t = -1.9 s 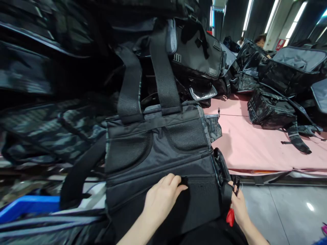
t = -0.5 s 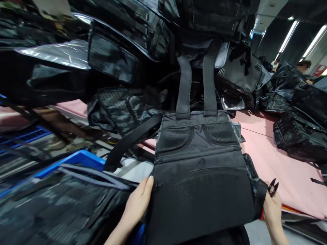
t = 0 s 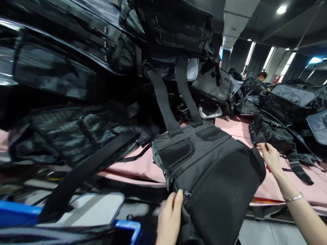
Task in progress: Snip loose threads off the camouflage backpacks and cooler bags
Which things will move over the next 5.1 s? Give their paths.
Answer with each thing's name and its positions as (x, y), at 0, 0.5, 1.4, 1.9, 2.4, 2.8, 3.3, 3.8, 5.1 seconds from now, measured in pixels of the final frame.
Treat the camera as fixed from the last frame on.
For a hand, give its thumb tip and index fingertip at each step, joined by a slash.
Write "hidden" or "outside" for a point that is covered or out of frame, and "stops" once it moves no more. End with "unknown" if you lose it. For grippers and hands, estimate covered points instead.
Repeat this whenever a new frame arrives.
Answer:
camouflage backpack with black mesh back: (209, 174) (230, 183) (224, 184) (224, 185) (223, 183) (224, 176) (225, 178) (226, 178) (229, 180)
red and black thread snips: (266, 148) (231, 155) (212, 167) (208, 170) (205, 170) (201, 176) (200, 177) (201, 179) (205, 188)
left hand: (180, 193)/(179, 196) (228, 210)/(230, 221) (189, 163)/(188, 169) (190, 164)/(189, 170) (190, 142)/(190, 140) (203, 141)/(202, 146) (199, 134)/(198, 137) (200, 134)/(197, 132) (188, 147)/(190, 137)
right hand: (261, 144)/(257, 146) (226, 157)/(227, 160) (204, 170)/(207, 168) (199, 173)/(202, 171) (199, 174)/(202, 170) (195, 181)/(200, 173) (195, 183)/(200, 174) (195, 185)/(200, 176) (199, 197)/(201, 188)

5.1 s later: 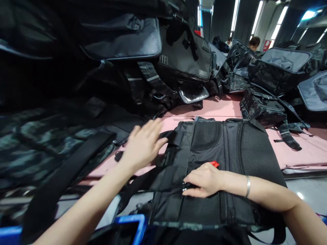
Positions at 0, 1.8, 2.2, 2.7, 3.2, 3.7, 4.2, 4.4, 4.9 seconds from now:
camouflage backpack with black mesh back: (217, 170) (169, 136) (168, 142) (174, 140) (174, 141) (173, 143) (174, 147) stops
red and black thread snips: (190, 185) (202, 131) (204, 136) (206, 137) (205, 142) (209, 143) (186, 122) (187, 123) (188, 125)
right hand: (182, 197)/(186, 185) (196, 132)/(201, 132) (199, 139)/(204, 138) (200, 140)/(205, 140) (199, 145)/(204, 145) (200, 145)/(206, 145) (178, 125)/(184, 122) (180, 126)/(186, 124) (180, 130)/(188, 126)

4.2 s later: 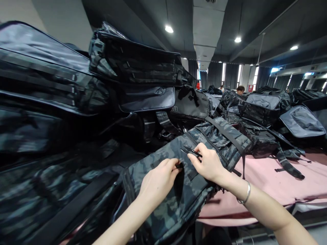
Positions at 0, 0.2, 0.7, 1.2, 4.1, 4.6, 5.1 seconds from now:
camouflage backpack with black mesh back: (185, 176) (186, 176) (186, 176) (186, 177) (171, 205) (182, 206) (191, 208)
red and black thread snips: (194, 154) (195, 154) (196, 156) (195, 168) hidden hidden hidden
left hand: (176, 168)/(178, 165) (179, 166)/(180, 165) (178, 165)/(178, 170) (180, 165)/(177, 172) outside/(175, 228) unknown
right hand: (189, 156)/(193, 154) (191, 157)/(194, 155) (191, 160)/(196, 156) (191, 173)/(196, 169) unknown

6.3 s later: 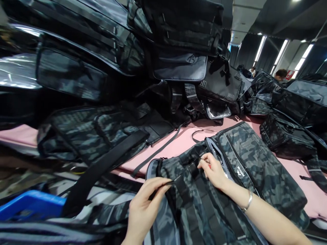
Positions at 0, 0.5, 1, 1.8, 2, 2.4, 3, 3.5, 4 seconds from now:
red and black thread snips: (205, 161) (206, 189) (204, 190) (199, 185) (195, 190) (202, 180) (207, 177) (208, 176) (207, 175)
left hand: (167, 188)/(169, 185) (164, 194)/(169, 191) (164, 195)/(171, 194) (167, 185)/(168, 190) (168, 184)/(169, 190) (171, 182)/(172, 186) (178, 167)/(178, 170) (179, 160)/(178, 164) (174, 161)/(175, 163)
right hand: (202, 160)/(202, 163) (188, 192)/(192, 189) (187, 197)/(192, 195) (191, 189)/(194, 186) (187, 196)/(189, 190) (193, 182)/(195, 181) (199, 168)/(202, 170) stops

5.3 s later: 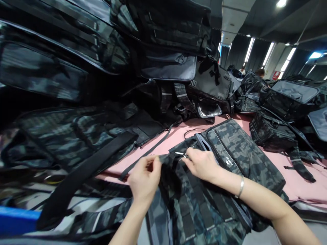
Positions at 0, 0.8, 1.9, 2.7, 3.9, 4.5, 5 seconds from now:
camouflage backpack with black mesh back: (209, 180) (204, 167) (202, 166) (202, 163) stops
red and black thread snips: (184, 155) (238, 214) outside (235, 216) (229, 218) (227, 215) (224, 215)
left hand: (157, 158)/(157, 159) (213, 226)/(212, 224) (188, 242)/outside (213, 212)/(210, 213) (213, 212)/(208, 212) (210, 211)/(208, 210) (212, 212)/(210, 212)
right hand: (184, 159)/(188, 157) (232, 214)/(228, 212) outside (229, 218)/(229, 216) (227, 224)/(225, 213) (221, 220)/(223, 211) (217, 217)/(220, 213)

